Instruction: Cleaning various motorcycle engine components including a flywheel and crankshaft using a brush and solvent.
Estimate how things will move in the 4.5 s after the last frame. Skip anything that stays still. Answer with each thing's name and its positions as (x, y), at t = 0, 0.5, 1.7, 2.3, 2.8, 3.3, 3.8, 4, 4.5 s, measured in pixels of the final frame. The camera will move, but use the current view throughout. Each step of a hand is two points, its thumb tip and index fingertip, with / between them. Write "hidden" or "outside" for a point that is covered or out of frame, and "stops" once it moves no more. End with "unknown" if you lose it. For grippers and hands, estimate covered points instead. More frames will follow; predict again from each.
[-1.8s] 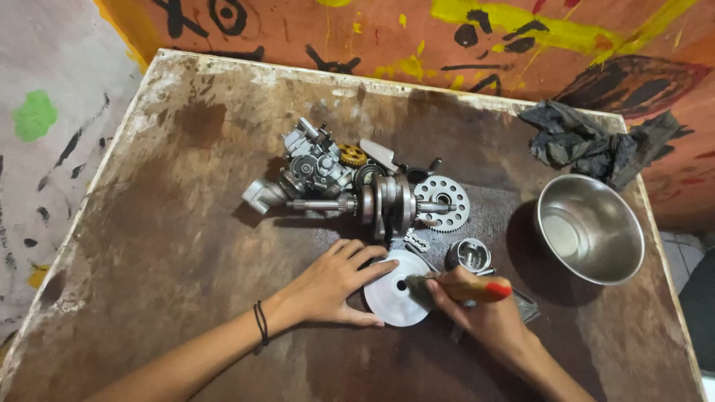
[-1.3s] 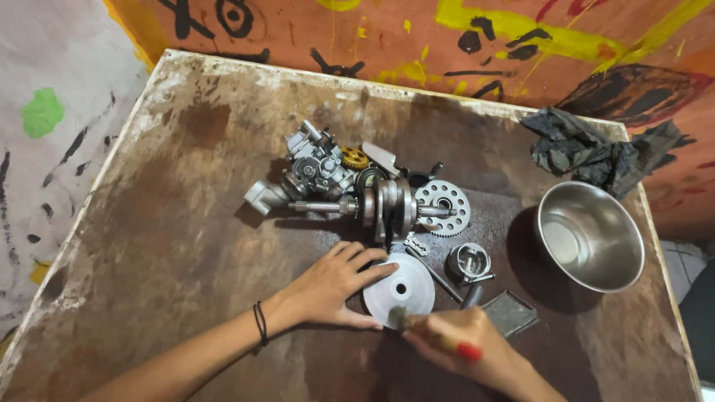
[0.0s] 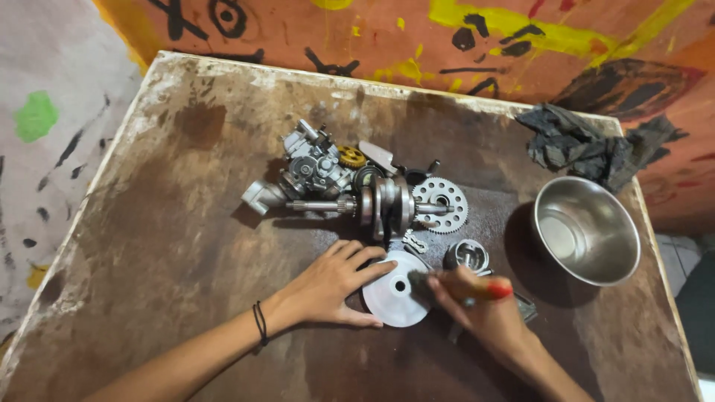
wooden paintbrush with red tip: (461, 287) (463, 286) (453, 304) (451, 301) (455, 285) (459, 282) (455, 295) (459, 284) (452, 301)
right hand: (438, 292)/(442, 288) (434, 296)/(446, 289) (428, 306)/(433, 298) (428, 302)/(434, 293) (433, 285)/(446, 282) (437, 284)/(446, 280) (432, 297)/(437, 294) (440, 285)/(446, 278) (431, 298)/(437, 293)

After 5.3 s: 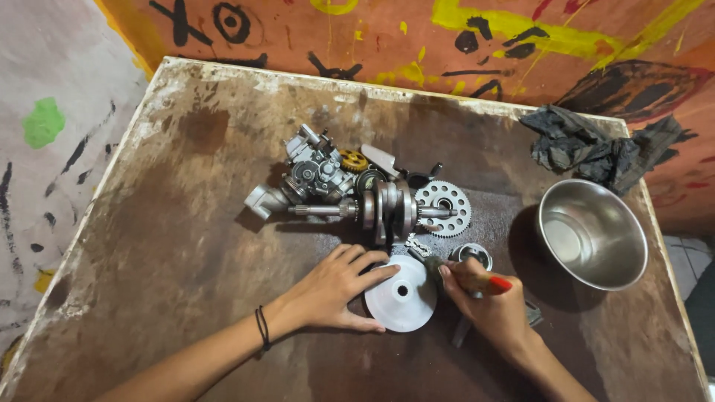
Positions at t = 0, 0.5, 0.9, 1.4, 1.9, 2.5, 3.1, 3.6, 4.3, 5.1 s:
wooden paintbrush with red tip: (469, 276) (455, 311) (442, 326) (452, 304) (455, 305) (440, 318) (438, 337) (429, 329) (440, 323) (423, 300)
right hand: (444, 275)/(454, 273) (428, 316)/(432, 308) (417, 325)/(419, 315) (431, 313)/(428, 301) (428, 309)/(431, 301) (415, 325)/(419, 318) (415, 342)/(429, 342) (407, 341)/(410, 332) (411, 326)/(417, 317) (402, 306)/(406, 300)

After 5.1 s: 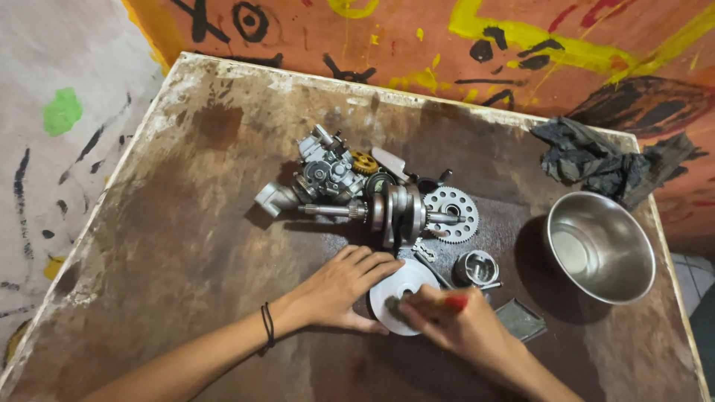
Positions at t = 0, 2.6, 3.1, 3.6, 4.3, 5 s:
wooden paintbrush with red tip: (429, 305) (410, 274) (411, 278) (471, 309) (463, 316) (461, 335)
right hand: (408, 310)/(412, 304) (394, 286)/(408, 279) (394, 288)/(410, 284) (441, 316)/(440, 305) (434, 317)/(443, 319) (434, 327)/(446, 329)

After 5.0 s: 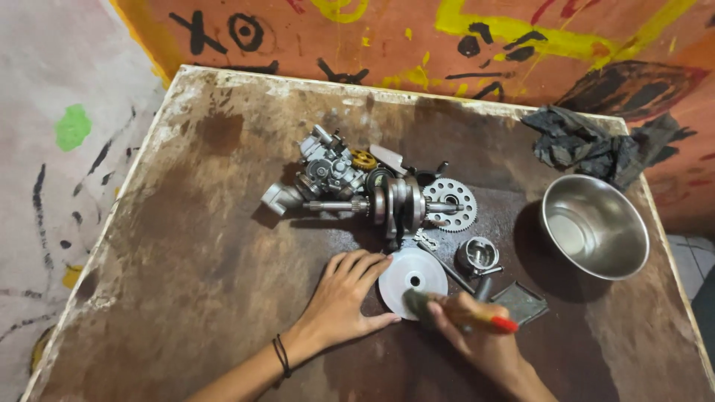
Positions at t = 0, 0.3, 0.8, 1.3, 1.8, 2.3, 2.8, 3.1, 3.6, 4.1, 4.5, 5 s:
wooden paintbrush with red tip: (460, 314) (447, 321) (473, 291) (454, 317) (471, 295) (447, 324) (454, 315) (448, 320) (456, 306) (436, 336) (429, 345) (440, 331)
left hand: (396, 320)/(386, 257) (392, 326)/(403, 268) (398, 322)/(403, 267) (396, 322)/(402, 267) (397, 320)/(394, 261) (396, 319)/(381, 255) stops
right hand: (434, 309)/(446, 309) (423, 320)/(427, 312) (445, 296)/(449, 292) (433, 315)/(442, 311) (443, 301)/(444, 298) (432, 312)/(426, 310) (426, 319)/(433, 313) (426, 323)/(429, 315) (430, 310)/(439, 307) (416, 330)/(424, 324) (412, 331)/(420, 322) (418, 321)/(426, 315)

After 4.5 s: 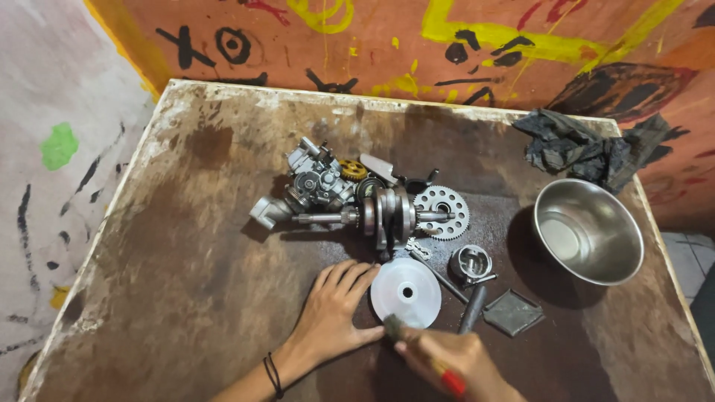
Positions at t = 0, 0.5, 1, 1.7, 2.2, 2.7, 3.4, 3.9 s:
wooden paintbrush with red tip: (426, 356) (436, 342) (426, 350) (437, 333) (425, 358) (434, 339) (443, 325) (430, 345)
right hand: (408, 343)/(416, 334) (414, 332)/(422, 326) (408, 337)/(420, 334) (413, 329)/(421, 319) (408, 344)/(416, 339) (413, 333)/(420, 328) (417, 326)/(428, 321) (413, 334)/(418, 327)

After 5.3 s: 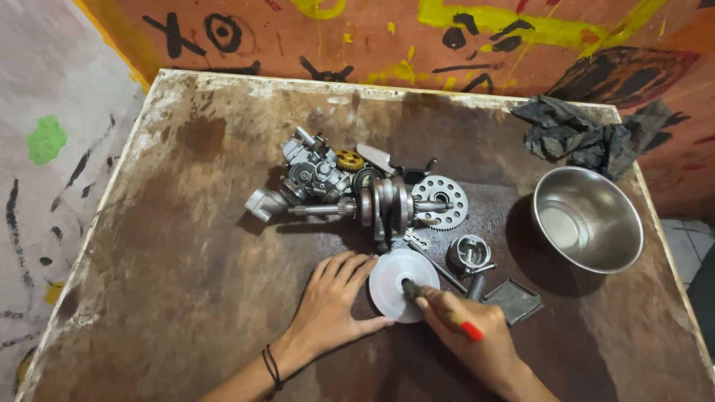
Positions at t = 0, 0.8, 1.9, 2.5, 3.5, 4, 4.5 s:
wooden paintbrush with red tip: (442, 312) (423, 349) (435, 323) (423, 343) (428, 336) (448, 303) (422, 352)
right hand: (419, 311)/(427, 305) (408, 334)/(413, 327) (414, 318)/(426, 316) (405, 330)/(412, 323) (409, 323)/(417, 314) (421, 303)/(436, 304) (406, 336)/(416, 335)

